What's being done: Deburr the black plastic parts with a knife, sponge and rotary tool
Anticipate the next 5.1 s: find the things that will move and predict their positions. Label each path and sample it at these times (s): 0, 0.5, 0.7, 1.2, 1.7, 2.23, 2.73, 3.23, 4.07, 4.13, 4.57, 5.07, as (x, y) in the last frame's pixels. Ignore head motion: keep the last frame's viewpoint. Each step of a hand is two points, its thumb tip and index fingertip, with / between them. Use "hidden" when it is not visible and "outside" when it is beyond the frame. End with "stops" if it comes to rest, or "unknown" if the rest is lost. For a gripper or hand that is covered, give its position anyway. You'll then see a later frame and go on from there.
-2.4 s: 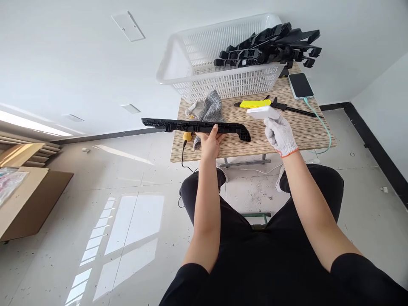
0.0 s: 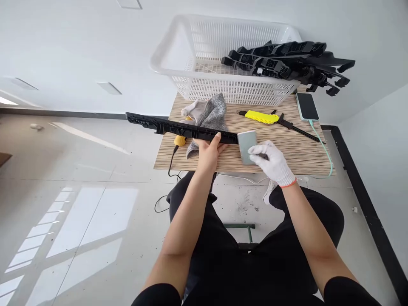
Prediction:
long black plastic part: (190, 131) (184, 136) (183, 143) (186, 143) (187, 144) (187, 140) (184, 142) (187, 143) (195, 144) (196, 144) stops
grey-green sanding sponge: (247, 147) (254, 140) (250, 143) (253, 143) (250, 142) (257, 138) (254, 135) (256, 134) (241, 136) (237, 139) (257, 138) (245, 143)
left hand: (220, 131)/(203, 128) (214, 134)/(195, 130) (217, 137)/(199, 133) (217, 138)/(205, 134) (212, 139)/(199, 136) (211, 137)/(194, 132) (212, 135)/(194, 132) (215, 136)/(193, 130) unknown
right hand: (252, 153)/(253, 151) (256, 149)/(254, 145) (255, 152)/(255, 150) (254, 151)/(252, 149) (251, 152)/(251, 152) (255, 149)/(254, 147) (252, 147)/(252, 146) (251, 146)/(251, 144) (237, 153)/(240, 134) (233, 158)/(237, 135) (265, 133)/(257, 132) (246, 145)/(245, 141)

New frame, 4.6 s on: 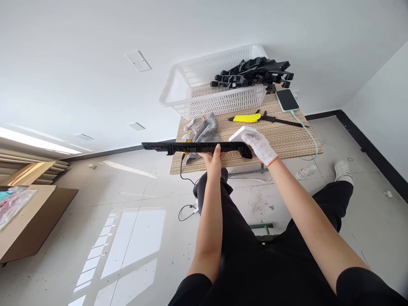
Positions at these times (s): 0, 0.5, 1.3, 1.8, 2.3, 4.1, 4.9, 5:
grey-green sanding sponge: (241, 134) (234, 141) (246, 130) (230, 141) (229, 142) (246, 138) (235, 140) (237, 138)
right hand: (244, 129)/(241, 130) (233, 141)/(234, 139) (249, 130)/(246, 132) (231, 151)/(233, 133) (229, 152)/(228, 141) (239, 123)/(239, 129) (230, 129)/(234, 128) (232, 126)/(236, 126)

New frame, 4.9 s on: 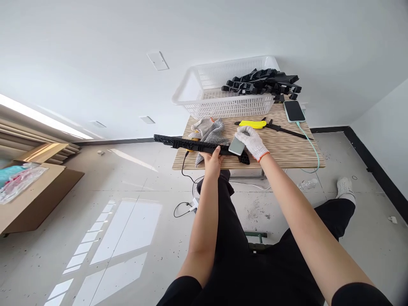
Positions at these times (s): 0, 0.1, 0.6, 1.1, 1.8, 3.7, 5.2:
long black plastic part: (201, 147) (200, 148) (200, 146) (202, 146) (227, 113) stops
grey-green sanding sponge: (238, 144) (240, 143) (250, 149) (250, 141) (246, 144) stops
yellow rotary tool: (193, 140) (193, 140) (193, 140) (193, 140) (193, 140) (189, 119) (191, 112)
left hand: (221, 146)/(206, 143) (220, 146)/(206, 144) (220, 145)/(206, 145) (220, 146)/(207, 142) (228, 150)/(228, 144) (189, 128)/(190, 133) (193, 125)/(188, 123)
right hand: (234, 134)/(238, 133) (237, 131)/(241, 131) (248, 142)/(249, 140) (250, 147)/(257, 135) (240, 158)/(240, 150) (257, 129)/(263, 128) (260, 131)/(266, 128)

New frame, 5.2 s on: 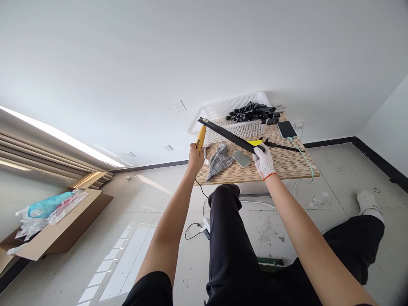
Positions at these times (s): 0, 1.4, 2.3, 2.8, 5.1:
yellow rotary tool: (201, 139) (227, 154) (221, 148) (202, 137) (198, 167)
left hand: (202, 148)/(199, 147) (225, 165)/(222, 160) (221, 158)/(217, 155) (203, 146)/(199, 144) unknown

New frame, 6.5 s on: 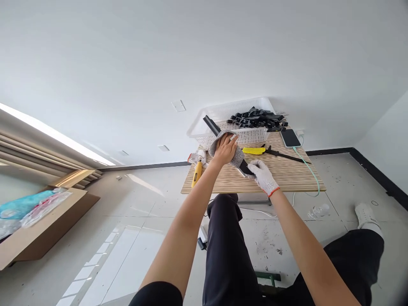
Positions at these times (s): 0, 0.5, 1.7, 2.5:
grey cloth: (226, 148) (222, 133) (216, 130) (196, 137)
left hand: (236, 145)/(238, 137) (224, 127)/(217, 117) (203, 110)/(203, 108) (218, 121)/(213, 120)
right hand: (247, 165)/(253, 166) (244, 166)/(248, 167) stops

